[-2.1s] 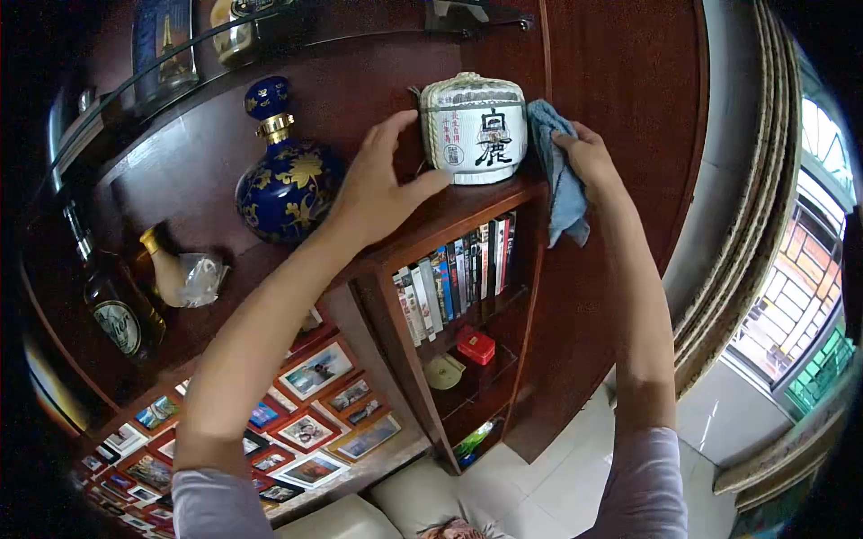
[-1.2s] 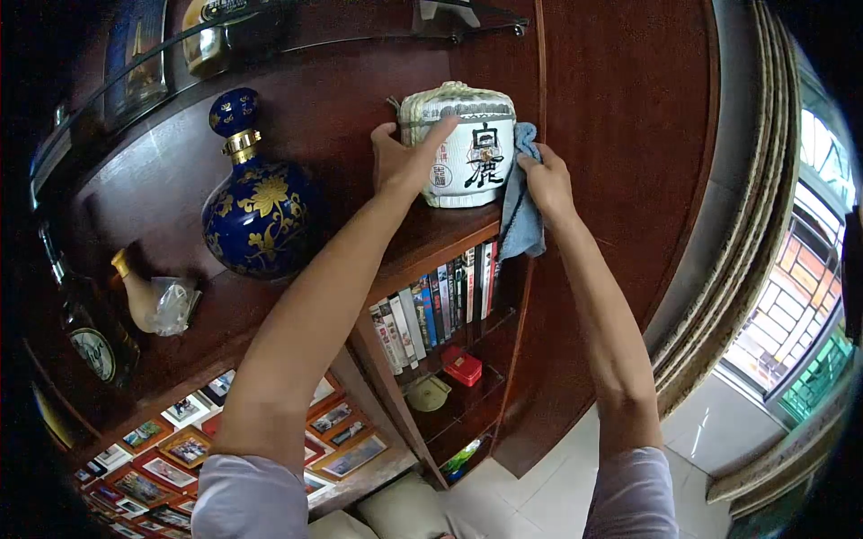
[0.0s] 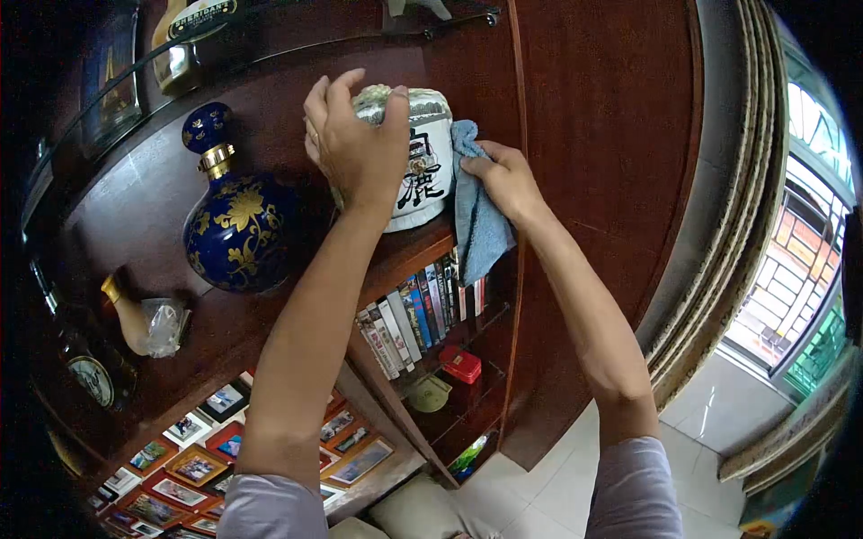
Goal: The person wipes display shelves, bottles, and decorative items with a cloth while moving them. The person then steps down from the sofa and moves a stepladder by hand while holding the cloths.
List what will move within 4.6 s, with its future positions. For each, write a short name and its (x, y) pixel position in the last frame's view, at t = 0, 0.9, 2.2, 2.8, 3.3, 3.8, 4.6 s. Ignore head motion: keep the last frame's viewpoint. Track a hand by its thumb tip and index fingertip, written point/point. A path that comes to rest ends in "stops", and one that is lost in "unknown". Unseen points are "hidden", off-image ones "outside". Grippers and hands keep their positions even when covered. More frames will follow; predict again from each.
blue cloth: (479, 209) (499, 208) (548, 234) (566, 384) (536, 226) (524, 314) (444, 372)
white sake barrel: (402, 156) (407, 162) (404, 165) (425, 154) (435, 149) (443, 165) (448, 186)
left hand: (400, 94)/(350, 72) (416, 117)/(387, 99) (410, 120)/(326, 100) (444, 124)/(369, 90) (457, 123)/(392, 85) (453, 129)/(405, 87) (458, 137)/(405, 95)
right hand: (468, 162)/(462, 155) (474, 187)/(465, 180) (531, 196)/(516, 183) (548, 364)/(539, 347) (536, 181)/(535, 161) (517, 265)/(513, 254) (421, 398)/(417, 389)

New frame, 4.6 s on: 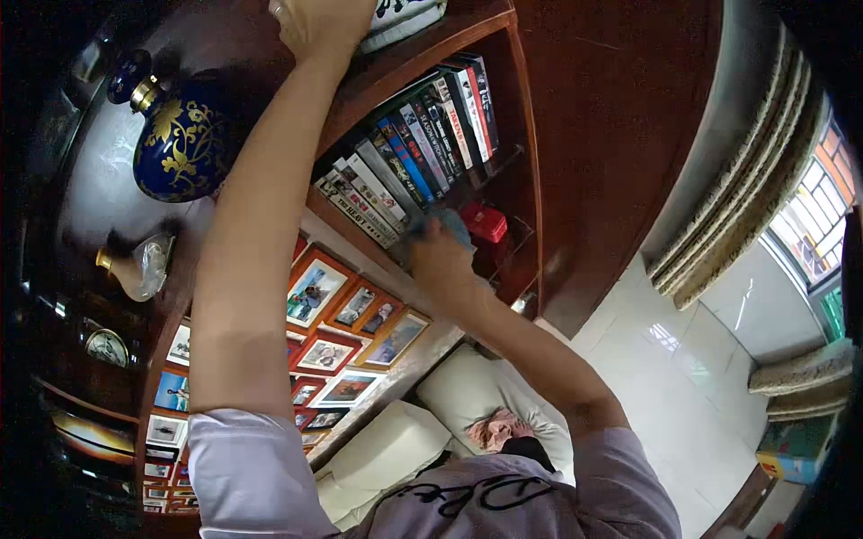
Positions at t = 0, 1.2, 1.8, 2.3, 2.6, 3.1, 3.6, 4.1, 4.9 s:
blue cloth: (445, 229) (326, 87) (328, 164) (328, 84) (326, 122) (179, 339) (180, 448) (182, 483) (141, 449)
white sake barrel: (398, 13) outside stops
left hand: outside (177, 364)/(159, 355) (176, 343)/(155, 342) (176, 337)/(156, 339) (178, 341)/(155, 342) (181, 364)/(158, 363) (146, 463)/(120, 442) (157, 438)/(134, 422) (168, 424)/(133, 408)
right hand: (421, 263)/(417, 253) (263, 62)/(269, 52) (301, 129)/(288, 135) (260, 77)/(265, 66) (263, 111)/(283, 90) (153, 333)/(148, 314) (136, 427)/(132, 414) (164, 471)/(160, 453) (94, 424)/(92, 397)

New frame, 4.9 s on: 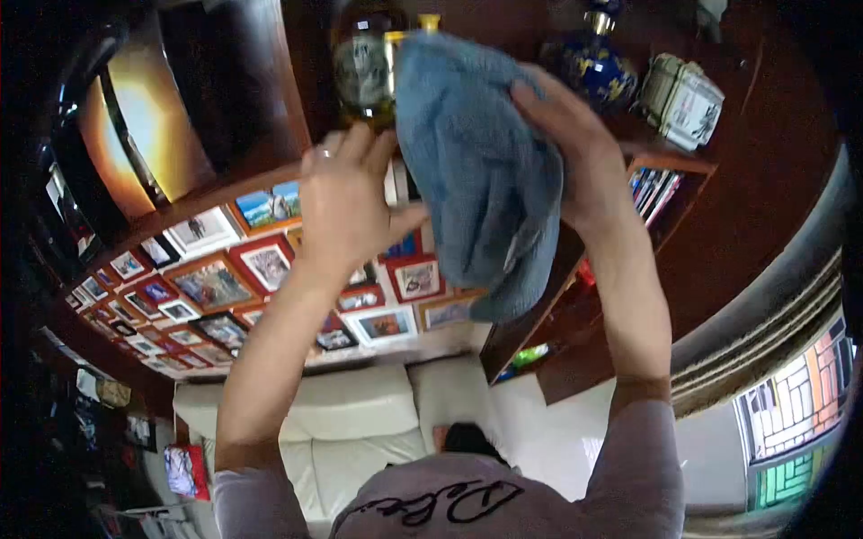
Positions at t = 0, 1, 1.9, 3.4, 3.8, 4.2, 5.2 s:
blue cloth: (479, 175) (512, 171) (699, 10) (736, 40) (725, 23) outside outside
left hand: (415, 195)/(393, 138) (493, 162)/(487, 124) (462, 145)/(448, 120) (474, 140)/(452, 117) (473, 141)/(455, 116) (472, 142)/(452, 120) outside
right hand: (522, 87)/(483, 68) (539, 211)/(551, 119) (683, 2)/outside (747, 44)/(748, 43) (729, 13)/(727, 10) outside outside

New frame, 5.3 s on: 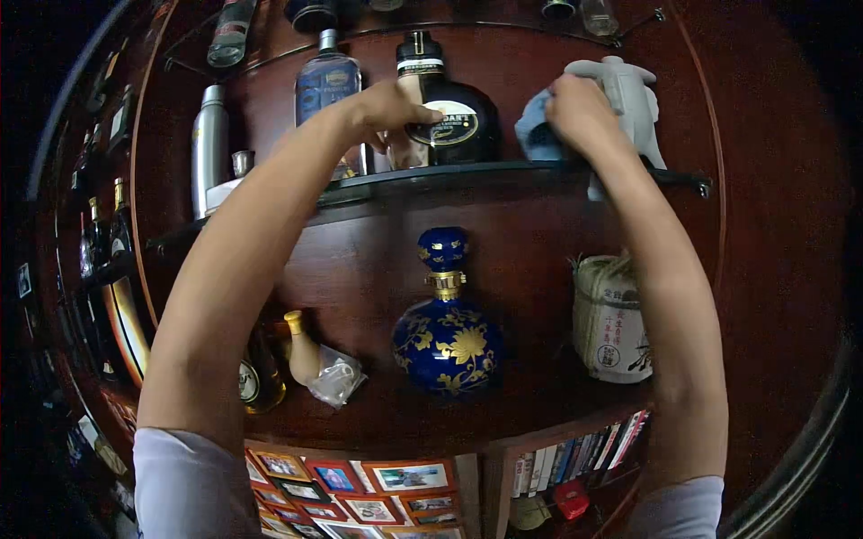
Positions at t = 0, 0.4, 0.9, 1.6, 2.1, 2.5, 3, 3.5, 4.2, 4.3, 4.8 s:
blue cloth: (538, 128) (485, 105) (436, 115) (479, 147) (524, 148) (556, 149) (590, 153) (571, 159) (422, 159) (419, 160) (438, 155)
black and cream Sheridan's bottle: (445, 113) (445, 115) (433, 121) (442, 110) (452, 111) (484, 107) (485, 111) (501, 111) (497, 77) stops
blue Eiffel Tower vodka bottle: (330, 97) (330, 97) (330, 97) (330, 97) (330, 97) (330, 97) (330, 97) (330, 97) (328, 120) (327, 122) (319, 123)
left hand: (446, 118)/(417, 112) (441, 113)/(400, 92) (415, 128)/(409, 127) (446, 99)/(425, 118) (452, 117)/(431, 129) (470, 127)/(454, 109) (471, 138)/(448, 126) (471, 147)/(467, 125) (348, 126)/(299, 93) (347, 127)/(295, 96) (326, 114)/(294, 97)
right hand: (547, 108)/(555, 108) (448, 80)/(455, 69) (389, 85)/(381, 71) (481, 146)/(448, 134) (573, 131)/(577, 128) (565, 133)/(568, 122) (571, 150)/(560, 145) (579, 170)/(516, 128) (396, 167)/(388, 163) (394, 169)/(386, 166) (411, 159)/(395, 161)

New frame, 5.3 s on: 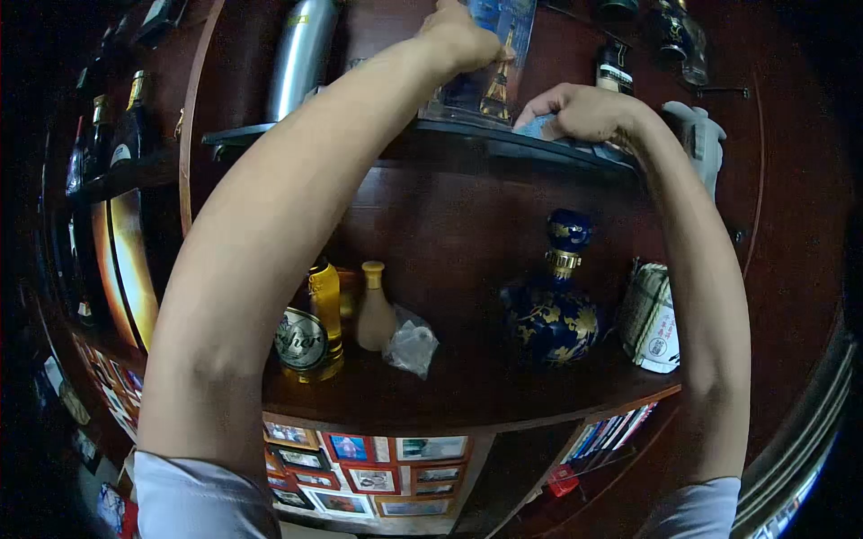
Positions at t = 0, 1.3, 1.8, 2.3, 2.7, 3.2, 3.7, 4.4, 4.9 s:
blue cloth: (560, 135) (689, 185) (662, 175) (664, 175) (631, 153) (485, 122) (485, 120) (577, 131) (483, 122)
blue Eiffel Tower vodka bottle: (488, 57) (520, 76) (546, 75) (534, 75) (534, 58) stops
wooden base with small metal cup: (484, 92) (484, 92) (484, 92) (484, 92) (484, 92) (358, 90) (343, 96) (354, 91) (326, 49)
left hand: (515, 49)/(459, 7) (545, 72)/(508, 45) (567, 88)/(544, 80) (550, 97)/(512, 65) (493, 78)/(463, 25) (354, 109)/(336, 60) (341, 109)/(334, 90) (337, 90)/(330, 85) (317, 32)/(312, 36)
right hand: (551, 132)/(520, 127) (715, 188)/(684, 176) (690, 177)/(672, 161) (687, 183)/(672, 181) (636, 130)/(615, 123) (470, 101)/(462, 104) (463, 109)/(449, 113) (583, 123)/(534, 107) (476, 110)/(453, 111)

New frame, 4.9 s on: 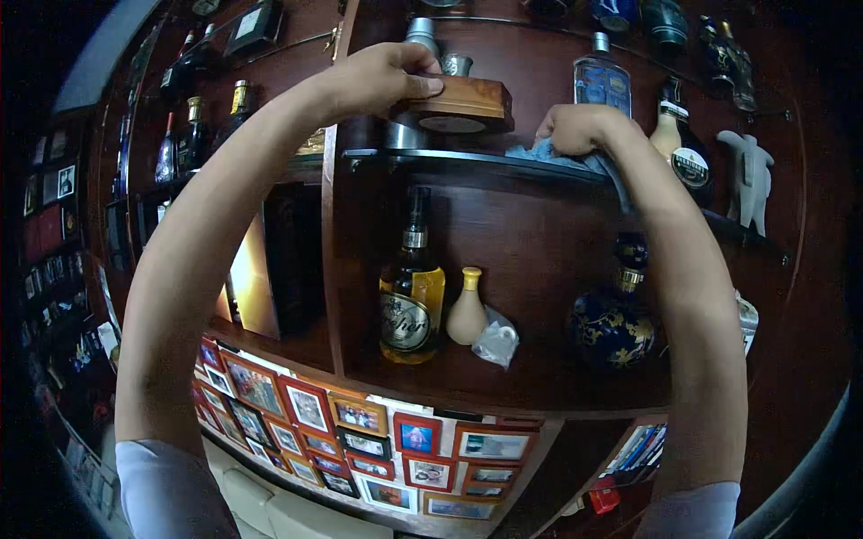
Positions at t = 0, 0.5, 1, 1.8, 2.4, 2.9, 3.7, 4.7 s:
blue cloth: (566, 158) (493, 146) (478, 140) (682, 187) (721, 208) (716, 204) (714, 203) (457, 149)
wooden base with small metal cup: (456, 100) (433, 84) (411, 79) (510, 122) (542, 145) (538, 136) stops
silver metal bottle: (413, 81) (413, 81) (413, 81) (413, 81) (413, 81) (418, 86) (434, 69) (189, 161)
left hand: (444, 83)/(436, 83) (412, 62)/(406, 64) (386, 59)/(384, 63) (508, 113)/(497, 112) (535, 144)/(526, 139) (443, 95)/(394, 61) (455, 104)/(400, 70) (192, 122)/(170, 55)
right hand: (561, 148)/(542, 147) (501, 143)/(504, 144) (479, 142)/(441, 131) (706, 196)/(671, 181) (739, 212)/(714, 198) (739, 212)/(714, 195) (737, 213)/(715, 193) (415, 128)/(402, 130)

